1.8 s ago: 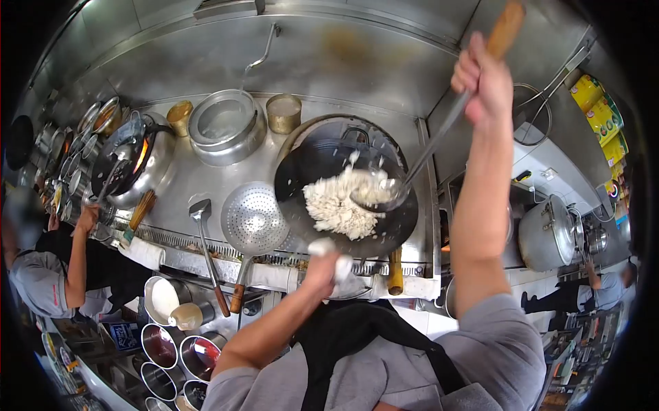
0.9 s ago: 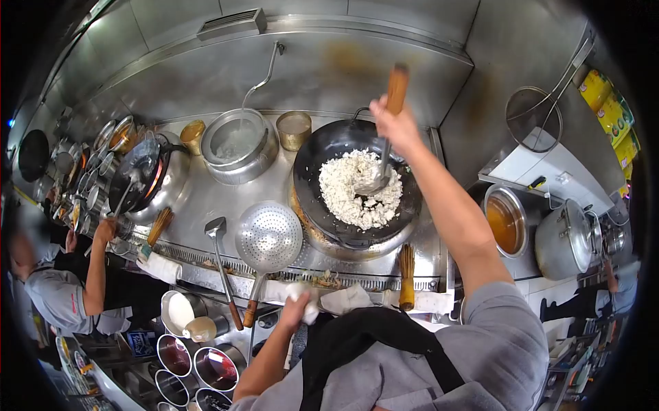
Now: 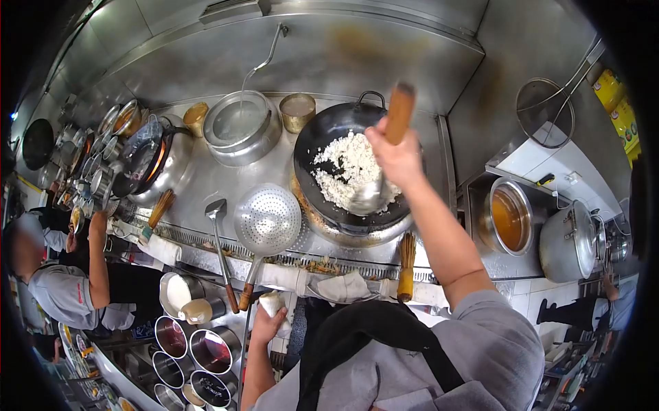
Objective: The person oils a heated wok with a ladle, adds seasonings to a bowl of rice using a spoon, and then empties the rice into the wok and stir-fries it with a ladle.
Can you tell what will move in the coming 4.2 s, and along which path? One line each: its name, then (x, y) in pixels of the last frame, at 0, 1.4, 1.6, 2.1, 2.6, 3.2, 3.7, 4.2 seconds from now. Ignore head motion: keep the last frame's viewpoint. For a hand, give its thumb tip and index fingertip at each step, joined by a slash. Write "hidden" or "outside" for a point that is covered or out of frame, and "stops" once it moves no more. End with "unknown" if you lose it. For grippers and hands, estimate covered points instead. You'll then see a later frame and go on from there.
black wok: (356, 165) (356, 165) (356, 165) (358, 169) (358, 172) (352, 169) (348, 171) (349, 179)
steel ladle with wooden handle: (385, 164) (422, 161) (422, 145) (391, 176) (386, 137) (374, 137) (375, 126) (366, 168)
white folded cloth: (272, 304) (285, 298) (304, 276) (343, 234) stops
left hand: (284, 311)/(277, 301) (297, 301)/(295, 292) (311, 273)/(312, 269) (342, 220)/(347, 226) (348, 225)/(347, 228) stops
right hand: (364, 131)/(373, 139) (423, 111)/(430, 126) (446, 99)/(443, 108) (390, 148)/(398, 162) (373, 94)/(382, 106) (376, 106)/(380, 113) (374, 82)/(382, 96) (375, 138)/(383, 150)

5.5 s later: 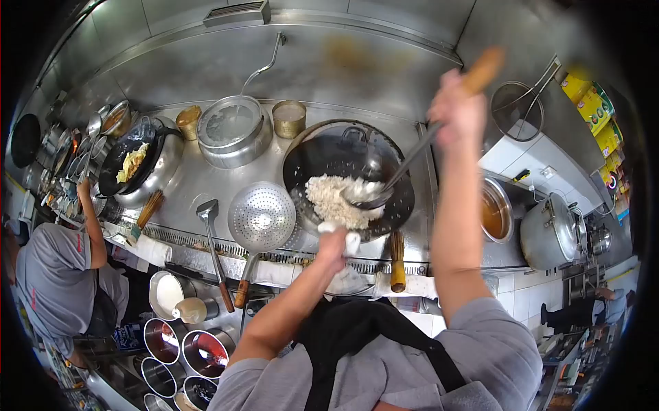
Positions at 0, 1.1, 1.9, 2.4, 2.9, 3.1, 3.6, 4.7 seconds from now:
black wok: (348, 187) (352, 161) (363, 153) (363, 153) (363, 153) (363, 153) (363, 153) (356, 153)
steel ladle with wooden handle: (424, 144) (389, 149) (370, 133) (405, 130) (404, 148) (390, 133) (428, 139) (386, 119)
white folded cloth: (342, 237) (331, 229) (270, 305) (260, 292) (278, 305) (275, 307) (273, 302) (340, 224)
left hand: (348, 230)/(347, 229) (335, 221)/(337, 221) (280, 303)/(276, 299) (274, 294)/(270, 287) (290, 309)/(288, 305) (286, 313)/(283, 308) (285, 303)/(282, 302) (346, 212)/(345, 217)
right hand: (450, 72)/(449, 85) (397, 104)/(402, 112) (353, 110)/(359, 118) (394, 79)/(398, 93) (401, 114)/(407, 124) (389, 101)/(392, 110) (431, 96)/(432, 105) (400, 91)/(400, 102)

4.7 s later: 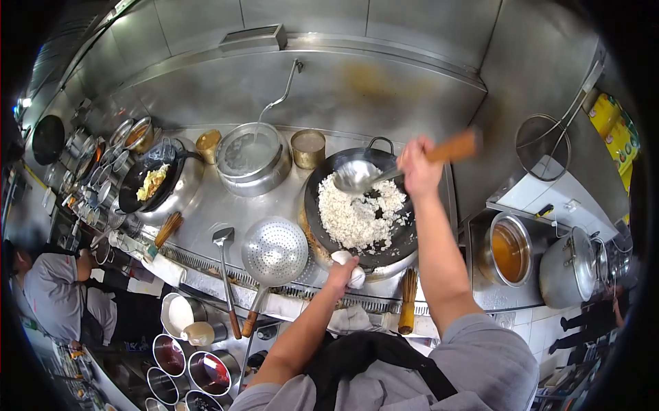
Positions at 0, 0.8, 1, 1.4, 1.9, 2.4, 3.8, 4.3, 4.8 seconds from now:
black wok: (364, 207) (363, 209) (362, 211) (358, 215) (358, 217) (358, 217) (369, 204) (368, 206) (366, 233)
steel ladle with wooden handle: (396, 172) (387, 181) (386, 182) (380, 217) (385, 197) (419, 216) (416, 155) (385, 182) (439, 180)
white folded cloth: (349, 268) (349, 267) (349, 268) (348, 269) (337, 291) (325, 281) (347, 266) (348, 267) (350, 289)
left hand: (356, 257)/(355, 261) (353, 259)/(348, 258) (354, 261)/(351, 263) (354, 260)/(355, 264) (333, 278)/(342, 284) (317, 267)/(332, 274) (355, 255)/(355, 259) (356, 261)/(355, 265) (356, 282)/(359, 284)
right hand: (413, 140)/(412, 152) (386, 141)/(391, 151) (404, 155)/(406, 168) (378, 174)/(385, 188) (391, 153)/(394, 166) (419, 170)/(420, 186) (430, 116)/(431, 123) (378, 152)/(385, 164) (480, 115)/(478, 132)

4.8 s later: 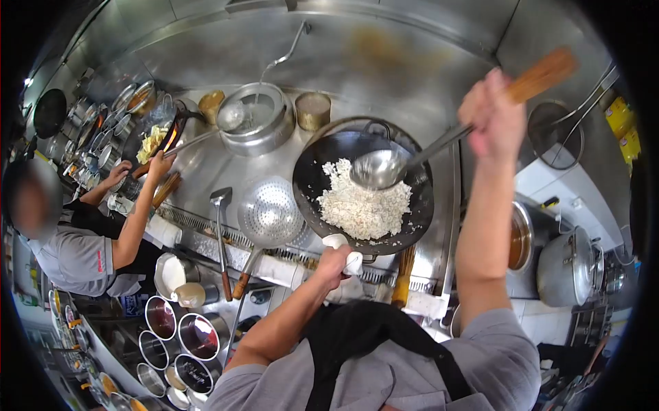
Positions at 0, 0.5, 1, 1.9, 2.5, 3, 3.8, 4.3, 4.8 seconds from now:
black wok: (362, 191) (362, 177) (361, 178) (363, 171) stops
steel ladle with wooden handle: (445, 140) (405, 168) (401, 166) (444, 140) (382, 149) (384, 146) (412, 158) (402, 180) (416, 165)
white folded cloth: (344, 254) (345, 233) (342, 241) (334, 233) (267, 282) (263, 285) (260, 295) (251, 300) (272, 299)
left hand: (351, 247)/(353, 250) (350, 229)/(353, 232) (346, 244)/(348, 244) (339, 225)/(340, 228) (263, 274)/(267, 270) (259, 277)/(264, 274) (265, 290)/(269, 288) (253, 296)/(255, 299) (279, 298)/(281, 297)
right hand: (493, 76)/(491, 94) (422, 121)/(426, 130) (426, 117)/(429, 124) (490, 60)/(487, 84) (380, 107)/(388, 119) (359, 113)/(372, 124) (433, 97)/(434, 107) (414, 152)/(417, 162) (431, 127)/(430, 137)

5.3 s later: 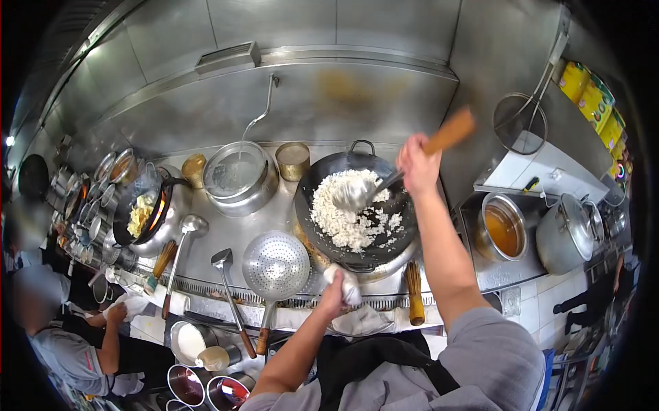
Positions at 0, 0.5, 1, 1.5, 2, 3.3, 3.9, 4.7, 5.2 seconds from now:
black wok: (355, 211) (353, 207) (359, 221) (357, 220) (356, 232) (373, 212) (370, 253) (369, 213) (364, 209)
steel ladle with wooden handle: (395, 175) (377, 173) (386, 212) (391, 194) (376, 214) (395, 225) (433, 272) (440, 227) (413, 210)
white folded cloth: (344, 284) (349, 267) (353, 279) (344, 292) (346, 301) (359, 277) (342, 324) (358, 270) (337, 312)
left hand: (337, 269)/(349, 277) (356, 255)/(358, 264) (358, 272)/(360, 273) (348, 288)/(348, 285) (350, 297)/(347, 292) (357, 261)/(359, 264) (351, 310)/(354, 309) (362, 263)/(360, 261) (337, 304)/(340, 301)
right hand: (401, 138)/(402, 142) (369, 133)/(376, 142) (382, 187)/(390, 197) (400, 149)/(402, 160) (362, 196)/(370, 198) (410, 258)/(402, 233) (468, 309)/(458, 284) (443, 290)/(442, 262) (424, 246)/(416, 228)

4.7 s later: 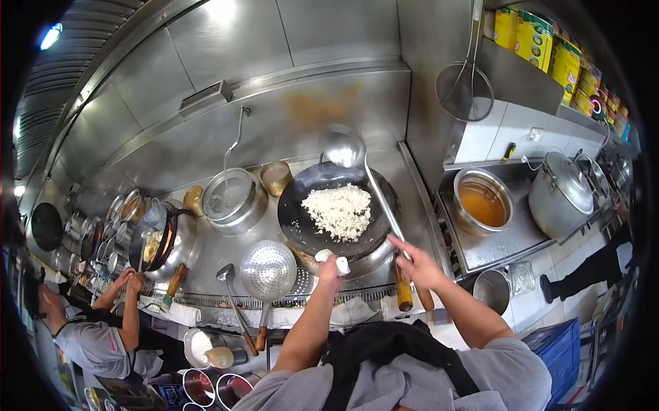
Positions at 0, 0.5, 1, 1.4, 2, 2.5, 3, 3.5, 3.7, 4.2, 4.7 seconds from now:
steel ladle with wooden handle: (383, 206) (364, 196) (350, 195) (364, 216) (349, 231) (374, 236) (363, 193) (338, 215) (361, 203) (377, 250) (385, 267)
white folded cloth: (334, 262) (318, 301) (290, 343) (295, 327) (300, 313) (310, 307) (338, 263) stops
left hand: (335, 254)/(335, 254) (315, 293)/(321, 291) (288, 336)/(291, 339) (296, 321)/(298, 320) (306, 306)/(309, 306) (312, 298)/(317, 300) (331, 250)/(342, 259) (337, 252)/(338, 254) (329, 251)/(336, 257) (340, 254)/(340, 254) (332, 259)/(336, 260)
right hand: (399, 264)/(393, 238) (381, 228)/(372, 213) (369, 223)/(357, 210) (386, 246)/(375, 234) (377, 259)/(365, 247) (397, 262)/(386, 250) (381, 222)/(373, 208) (351, 237)/(343, 227) (377, 231)/(375, 210) (416, 285)/(396, 259) (427, 296)/(406, 271)

